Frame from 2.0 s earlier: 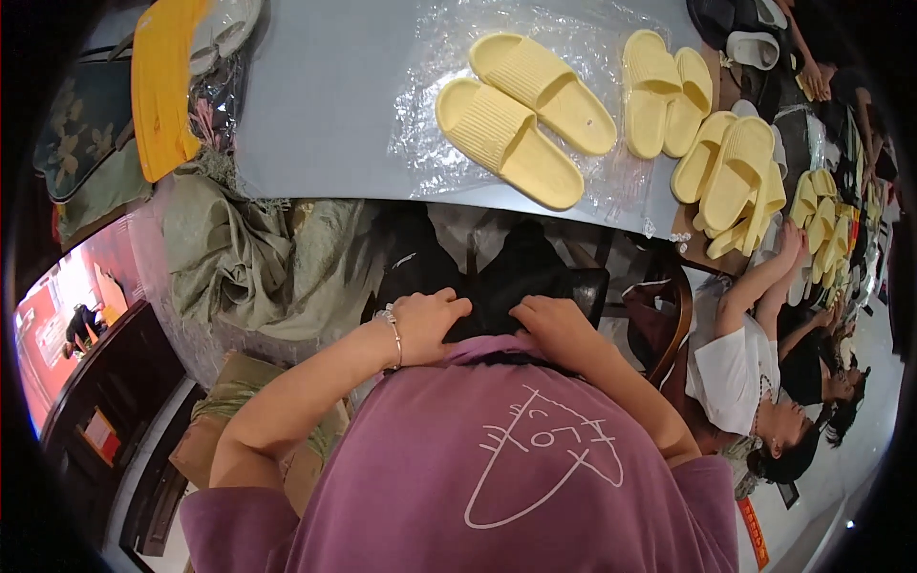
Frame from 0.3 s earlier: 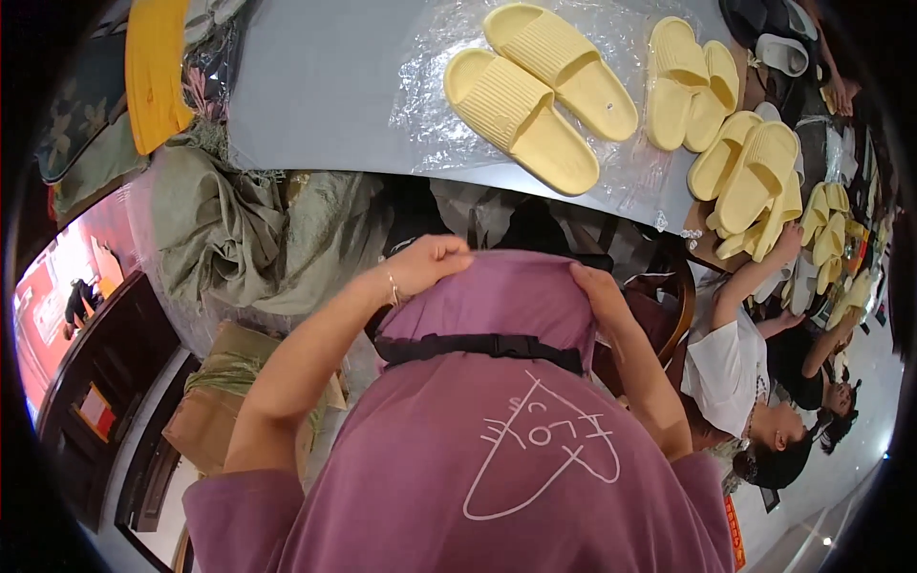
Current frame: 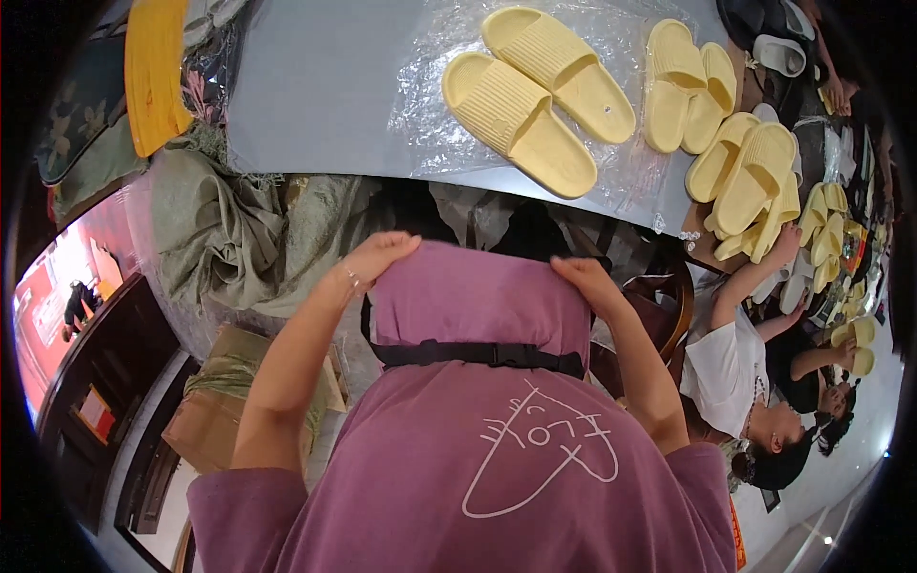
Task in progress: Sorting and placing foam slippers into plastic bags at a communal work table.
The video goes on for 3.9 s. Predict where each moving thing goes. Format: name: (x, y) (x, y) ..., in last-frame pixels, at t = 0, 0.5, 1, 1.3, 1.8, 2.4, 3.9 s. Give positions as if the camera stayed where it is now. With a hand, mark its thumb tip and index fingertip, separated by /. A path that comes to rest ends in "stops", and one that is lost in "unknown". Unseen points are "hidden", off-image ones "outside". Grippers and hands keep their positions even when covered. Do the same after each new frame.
left hand: (420, 247)/(415, 265) (399, 254)/(405, 228) (445, 126)/(449, 97) (540, 120)/(568, 62) (533, 128)/(556, 70) (527, 124)/(549, 67) (433, 129)/(432, 83)
right hand: (550, 266)/(555, 287) (519, 236)/(513, 203) (576, 140)/(574, 134) (596, 99)/(602, 104) (608, 111)/(610, 107) (628, 158)/(630, 155) (541, 115)/(551, 92)

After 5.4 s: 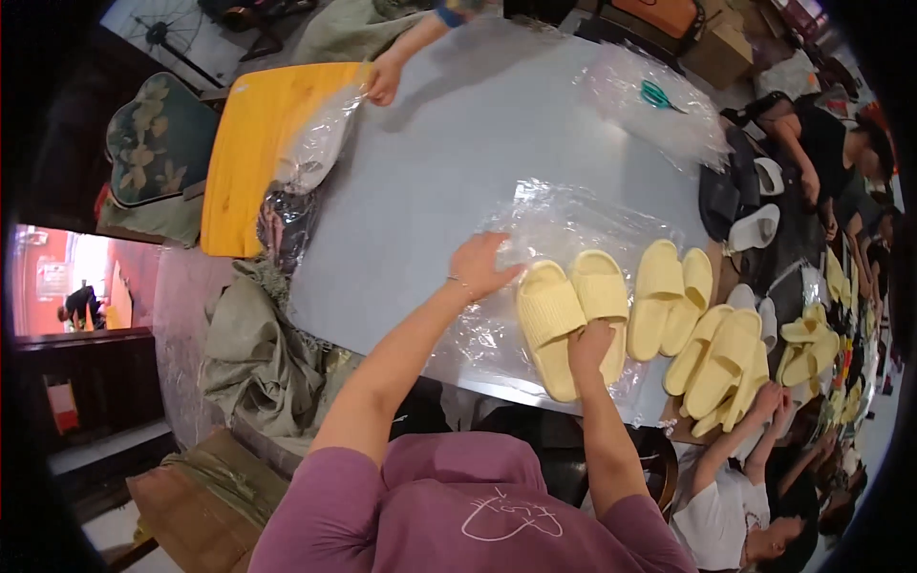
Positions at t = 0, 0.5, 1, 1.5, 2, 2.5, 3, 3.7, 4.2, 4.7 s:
pair of yellow foam slippers: (572, 318) (563, 314) (565, 313) (541, 312) (575, 298) (595, 298) (690, 280) stops
pair of black foam slippers: (287, 223) (287, 223) (287, 223) (287, 223) (287, 223) (287, 223) (287, 223) (533, 116) (540, 118) (536, 247)
clear plastic bag: (287, 223) (287, 223) (287, 223) (287, 223) (287, 223) (287, 223) (287, 223) (533, 119) (551, 130) (538, 263)
left hand: (512, 259)/(502, 241) (494, 240)/(491, 239) (468, 268)/(457, 268) (472, 271)/(461, 263) (481, 310)/(483, 280) (516, 309)/(518, 275) (517, 307)/(516, 272) (494, 135)/(498, 151) (523, 145)/(528, 140) (469, 284)/(470, 290)
right hand: (576, 328)/(583, 327) (567, 326)/(574, 325) (567, 324)/(573, 320) (552, 321)/(556, 305) (580, 321)/(584, 315) (597, 326)/(603, 323) (687, 293)/(692, 297) (541, 345)/(569, 308) (539, 340)/(568, 302) (541, 342)/(565, 311)

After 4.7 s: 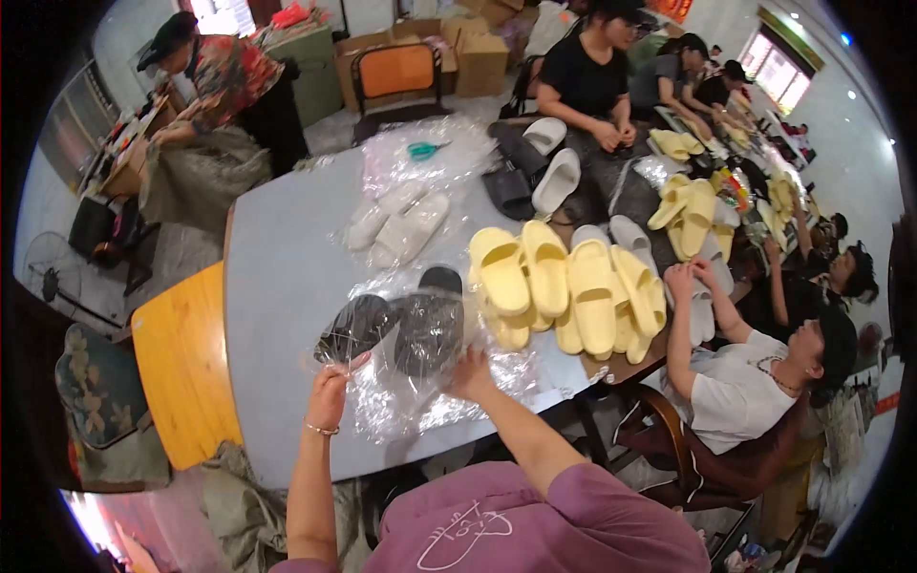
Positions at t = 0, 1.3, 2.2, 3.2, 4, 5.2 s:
pair of black foam slippers: (398, 327) (407, 369) (425, 376) (458, 365) (459, 370) (461, 382)
clear plastic bag: (398, 337) (410, 373) (409, 378) (435, 386) stops
left hand: (344, 376)/(346, 379) (360, 392)/(364, 395) (398, 404)/(373, 381) unknown
right hand: (450, 391)/(453, 357) (430, 373)/(409, 354) (483, 382)/(475, 370) (455, 376)/(464, 362) (468, 373)/(477, 358) (476, 380)/(482, 374)

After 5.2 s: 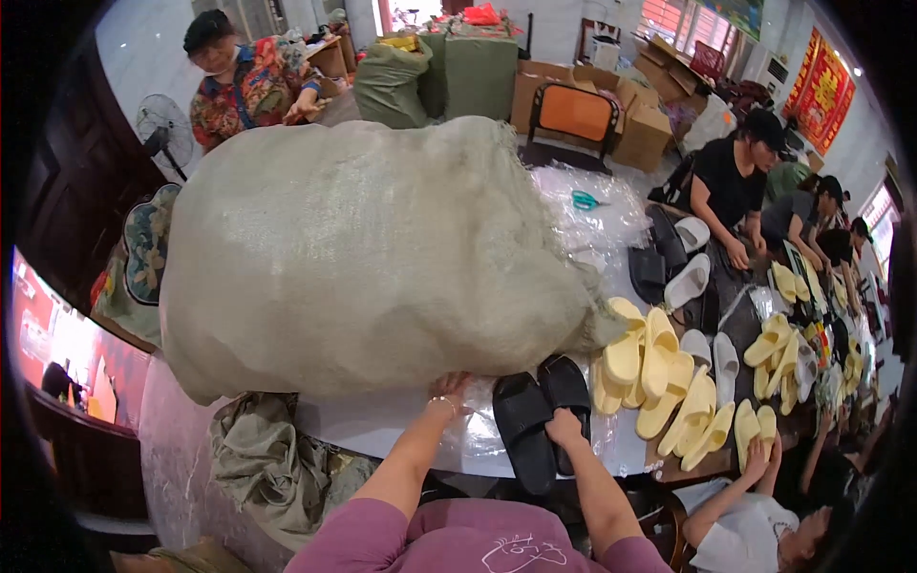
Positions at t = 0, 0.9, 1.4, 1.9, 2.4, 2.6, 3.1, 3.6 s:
pair of black foam slippers: (543, 420) (521, 418) stops
left hand: (472, 413)/(466, 374) (516, 452)/(527, 406) (515, 452)/(524, 397) (516, 453)/(523, 395) unknown
right hand: (550, 424)/(555, 421) (569, 413)/(572, 407) (560, 399)/(564, 397) (561, 399)/(563, 397) (558, 397)/(562, 396) (561, 406)/(564, 405) (620, 464)/(624, 465) (543, 432)/(545, 417)

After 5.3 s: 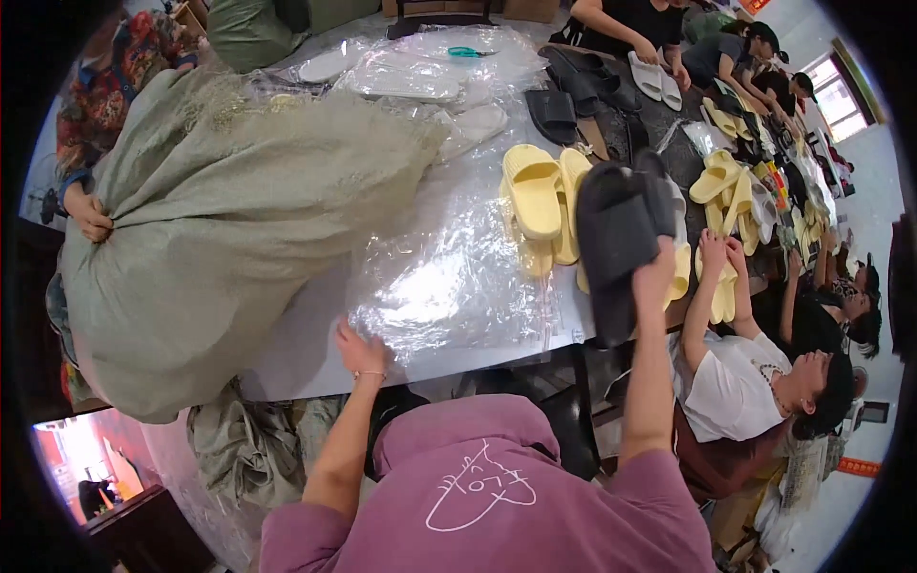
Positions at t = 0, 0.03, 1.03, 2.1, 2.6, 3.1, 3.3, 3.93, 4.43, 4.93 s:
pair of black foam slippers: (625, 241) (649, 241) stops
pair of light grey foam slippers: hidden hidden (465, 126) (631, 302) (477, 312) (459, 314) (447, 320) (476, 313) (541, 312) (482, 308)
clear plastic bag: hidden hidden (467, 132) (607, 268) (486, 312) (456, 312) (444, 318) (445, 313) (429, 307) (428, 305)
left hand: (376, 331)/(362, 316) (376, 330)/(359, 309) (431, 297)/(417, 276) (440, 296)/(419, 249) (403, 308)/(406, 297) (387, 302)/(383, 302) (385, 307)/(384, 310) (355, 295)/(362, 303) (366, 299)/(351, 296) (399, 340)/(388, 312)
right hand: (639, 256)/(643, 244) (658, 245)/(662, 233) (506, 123)/(515, 107) (676, 146)/(639, 142) (568, 313)/(545, 264) (507, 318)/(501, 306) (498, 309)/(493, 293) (481, 339)/(471, 320) (548, 343)/(553, 317) (485, 318)/(489, 300)

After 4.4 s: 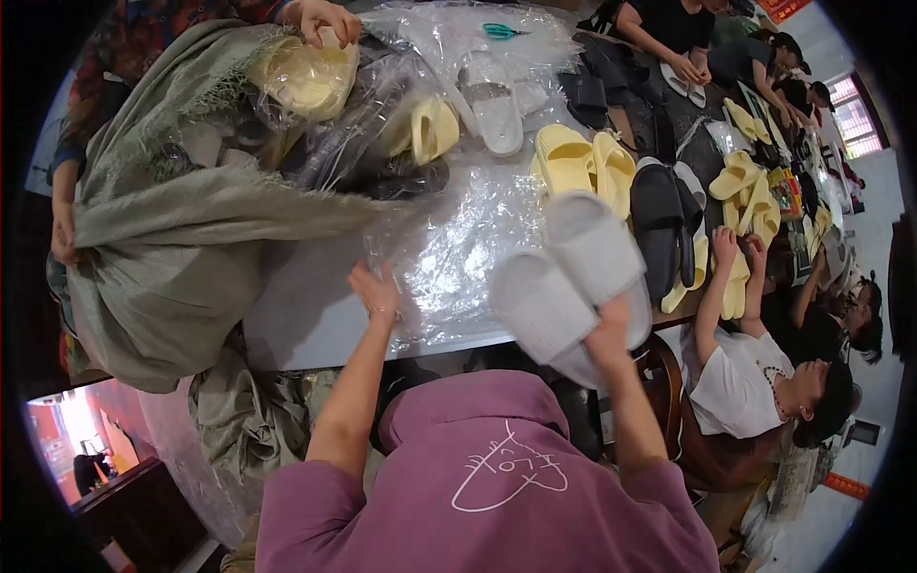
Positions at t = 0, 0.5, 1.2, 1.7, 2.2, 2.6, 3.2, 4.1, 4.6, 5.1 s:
pair of light grey foam slippers: (570, 286) (505, 283) (472, 288) (467, 277) (479, 292) (488, 288) (477, 288) (481, 288) (485, 288) (491, 289)
left hand: (386, 269)/(370, 265) (419, 311)/(410, 282) (390, 305)/(376, 293) (387, 309)/(377, 296) (410, 249)/(397, 247) (437, 287)/(419, 254) (486, 326)/(481, 272) (488, 327)/(483, 271) unknown
right hand: (576, 317)/(582, 292) (507, 292)/(512, 274) (480, 299)/(479, 289) (471, 281)/(471, 270) (485, 307)/(483, 297) (492, 294)/(479, 284) (520, 264)/(523, 262) (521, 266)/(522, 264) (597, 314)/(600, 316) (564, 298)/(576, 287)

